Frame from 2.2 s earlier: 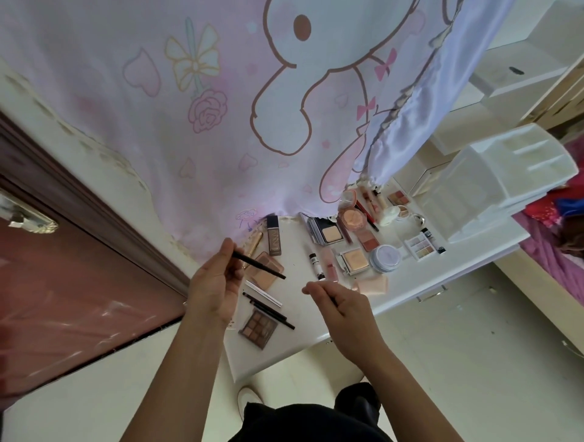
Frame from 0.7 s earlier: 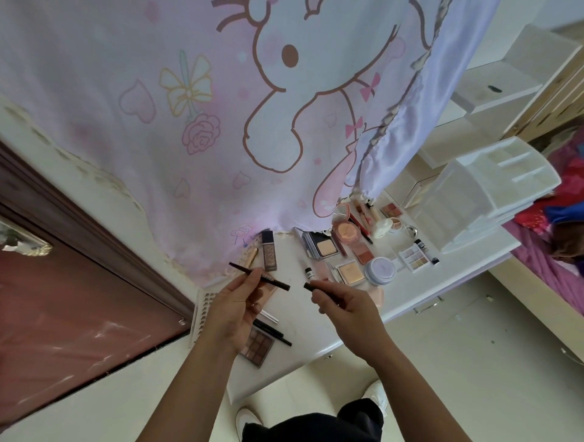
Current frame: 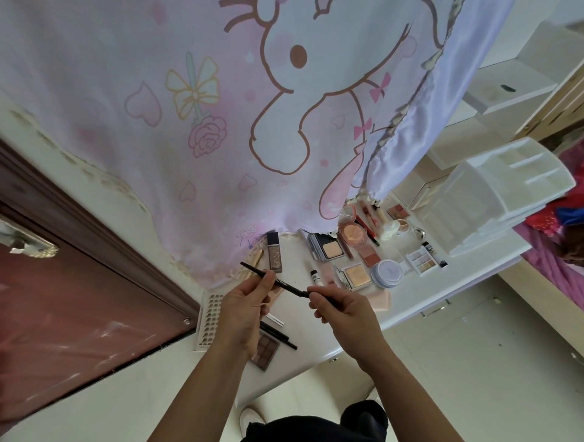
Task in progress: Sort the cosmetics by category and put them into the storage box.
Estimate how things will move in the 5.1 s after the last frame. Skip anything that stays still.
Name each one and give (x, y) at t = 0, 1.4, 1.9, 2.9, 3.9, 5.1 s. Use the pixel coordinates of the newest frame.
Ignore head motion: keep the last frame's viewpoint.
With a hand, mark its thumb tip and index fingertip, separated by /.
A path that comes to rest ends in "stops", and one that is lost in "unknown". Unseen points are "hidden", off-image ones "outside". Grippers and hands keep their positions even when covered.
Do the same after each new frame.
black makeup pencil: (271, 279) (294, 302) (316, 298) stops
black tapered eyeliner pen: (275, 333) (275, 333) (275, 333) (269, 329) (272, 302) (268, 282)
left hand: (274, 276)/(276, 274) (295, 306)/(298, 305) (316, 301)/(311, 302) (251, 349)/(251, 344) (263, 285)/(267, 288) (245, 299)/(245, 296)
right hand: (313, 297)/(308, 288) (332, 314)/(332, 309) (332, 311)/(333, 312) (287, 342)/(289, 338) (285, 305)/(274, 328) (295, 306)/(290, 304)

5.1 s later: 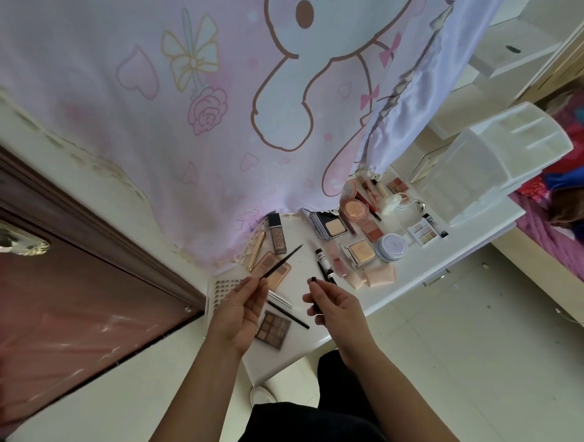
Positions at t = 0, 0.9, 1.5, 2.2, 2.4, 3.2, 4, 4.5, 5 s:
black tapered eyeliner pen: (280, 263) (284, 291) (275, 277) (305, 289) (315, 289) (320, 277) stops
black eyeliner cap: (315, 293) (336, 264) (316, 295) (344, 304) (342, 300) (329, 281) (328, 290) stops
dark brown eyeliner pen: (287, 314) (287, 314) (287, 314) (287, 314) (287, 314) (287, 314) (277, 298) (285, 276) (288, 272)
left hand: (259, 282)/(258, 279) (288, 291)/(291, 289) (286, 278)/(290, 281) (308, 298)/(309, 301) (314, 303)/(314, 305) (281, 282)/(285, 295) (253, 278)/(262, 280) (272, 256)/(279, 258) (274, 249)/(275, 253)
right hand: (311, 285)/(306, 283) (332, 269)/(331, 260) (314, 297)/(312, 292) (350, 301)/(341, 306) (345, 304)/(342, 301) (331, 285)/(331, 286) (292, 314)/(291, 311) (302, 280)/(287, 303) (310, 280)/(304, 301)

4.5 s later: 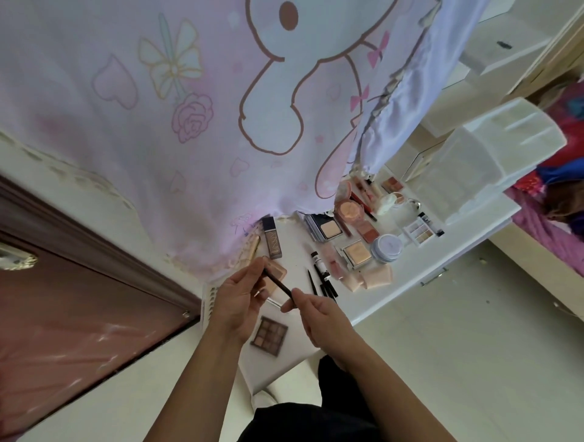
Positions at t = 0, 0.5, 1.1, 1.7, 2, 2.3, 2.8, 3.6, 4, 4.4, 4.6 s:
dark brown eyeliner pen: (278, 283) (282, 280) (266, 255) (294, 306) (300, 307) (299, 305) (311, 299) (310, 308) stops
dark eyeliner cap: hidden hidden (311, 291) (330, 314) (327, 313) (313, 296) (315, 299) hidden hidden hidden hidden
glass foundation bottle: (273, 242) (273, 242) (273, 242) (273, 242) (273, 242) (273, 242) (273, 242) (273, 242) (274, 240) (273, 275) (269, 292)
black square foundation cap: (268, 223) (268, 223) (268, 223) (268, 223) (268, 223) (268, 223) (268, 223) (268, 223) (269, 224) (257, 255) (252, 269)
left hand: (264, 263)/(272, 265) (266, 256)/(268, 260) (239, 261)/(243, 264) (298, 316)/(298, 318) (303, 315)/(307, 322) (303, 313)/(305, 319) (306, 299)/(303, 314) (260, 326)/(242, 306) (252, 324)/(242, 309) (227, 250)/(235, 252) (245, 238)/(264, 244)
right hand: (296, 288)/(281, 311) (303, 288)/(298, 309) (312, 294)/(305, 290) (332, 323)/(331, 317) (332, 320)/(330, 314) (318, 303)/(317, 300) (338, 307)/(331, 304) (272, 264)/(288, 250) (271, 249)/(282, 251) (282, 282)/(276, 287) (279, 291)/(268, 304)

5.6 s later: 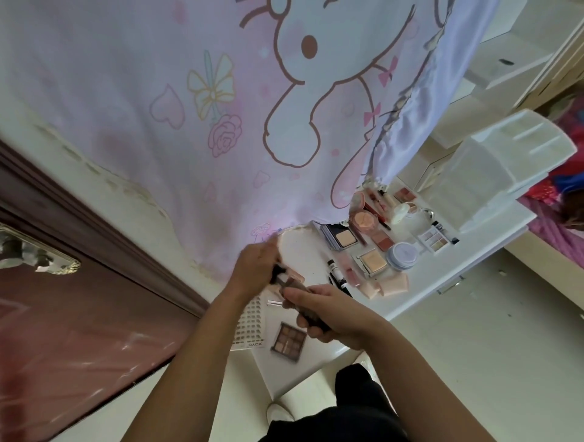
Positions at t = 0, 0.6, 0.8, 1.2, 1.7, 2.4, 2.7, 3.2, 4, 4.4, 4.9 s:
glass foundation bottle: (299, 296) (319, 287) (327, 268) (315, 245) stops
black square foundation cap: (277, 273) (259, 276) (264, 282) (275, 262) (299, 236) stops
gold mascara tube: (269, 264) (269, 264) (269, 264) (269, 264) (269, 264) (270, 264) (278, 262) (287, 272) (288, 302) (290, 284) (283, 286)
left hand: (270, 234)/(275, 262) (245, 254)/(261, 269) (257, 264)/(270, 273) (285, 257)/(276, 258) (298, 241)/(302, 227) (276, 272)/(270, 273) (269, 272)/(268, 269) (271, 268)/(277, 272) (264, 263)/(262, 289) (260, 237)/(264, 267) (250, 243)/(251, 275)
right hand: (287, 293)/(288, 310) (311, 295)/(317, 300) (316, 270)/(319, 270) (310, 248)/(313, 249) (312, 252)/(318, 249) (304, 291)/(307, 277) (297, 283)/(296, 284) (302, 247)/(296, 266) (278, 310)/(294, 308) (292, 276)/(297, 286) (279, 307)/(296, 272)

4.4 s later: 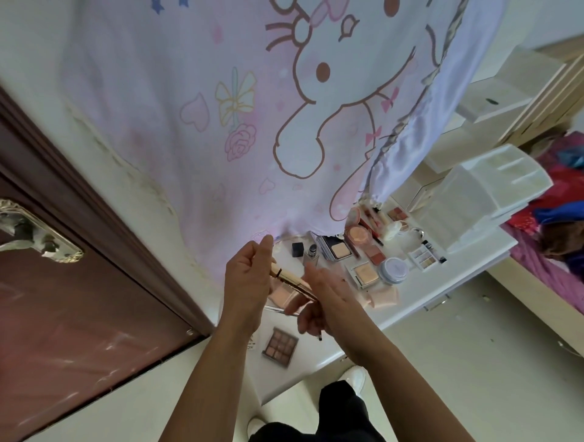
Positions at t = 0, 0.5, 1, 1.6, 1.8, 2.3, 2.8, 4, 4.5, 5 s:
gold mascara tube: (292, 282) (286, 283) (279, 277) (283, 291) (291, 288) (296, 271) (296, 267) stops
slim silver mascara tube: (277, 309) (277, 309) (277, 309) (277, 309) (277, 309) (277, 309) (277, 309) (276, 300) (272, 295) (276, 287)
left hand: (268, 236)/(269, 264) (258, 241)/(255, 271) (258, 238)/(256, 266) (259, 247)/(253, 279) (274, 247)/(265, 281) (290, 251)/(281, 260) (293, 246)/(280, 260) (256, 283)/(262, 286) (259, 283)/(267, 282) (260, 270)/(261, 276)
right hand: (297, 272)/(299, 284) (281, 301)/(299, 271) (292, 279)/(285, 279) (290, 303)/(291, 292) (298, 295)/(299, 286) (305, 279)/(307, 275) (304, 276)/(306, 276) (288, 314)/(286, 316) (284, 297)/(275, 318) (289, 286)/(279, 308)

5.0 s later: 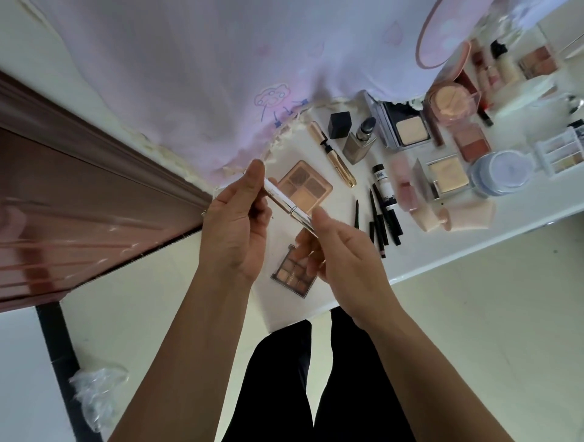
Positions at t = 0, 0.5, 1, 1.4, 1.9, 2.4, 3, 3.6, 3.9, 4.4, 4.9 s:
slim silver mascara tube: (289, 206) (288, 199) (282, 197) (294, 198) (320, 167) (327, 163) (323, 157) stops
peach four-pan makeup palette: (304, 188) (304, 188) (304, 188) (304, 188) (304, 188) (304, 188) (301, 194) (306, 224) (306, 232) (309, 223) (314, 223)
left hand: (261, 169)/(264, 179) (260, 167)/(262, 175) (249, 164)/(253, 175) (264, 164)/(264, 177) (295, 137)/(291, 136) (302, 133)/(296, 137) (308, 218)/(288, 176) (314, 254)/(305, 192) (314, 262)/(305, 199) (309, 254)/(300, 195) (310, 237)/(291, 208)
right hand: (316, 206)/(295, 241) (304, 213)/(298, 212) (306, 215)/(291, 230) (308, 221)/(308, 209) (336, 194)/(335, 184) (341, 186)/(342, 180) (357, 214)/(346, 202) (314, 223)/(303, 222) (305, 239)/(304, 221) (332, 219)/(321, 210) (365, 173)/(333, 183)

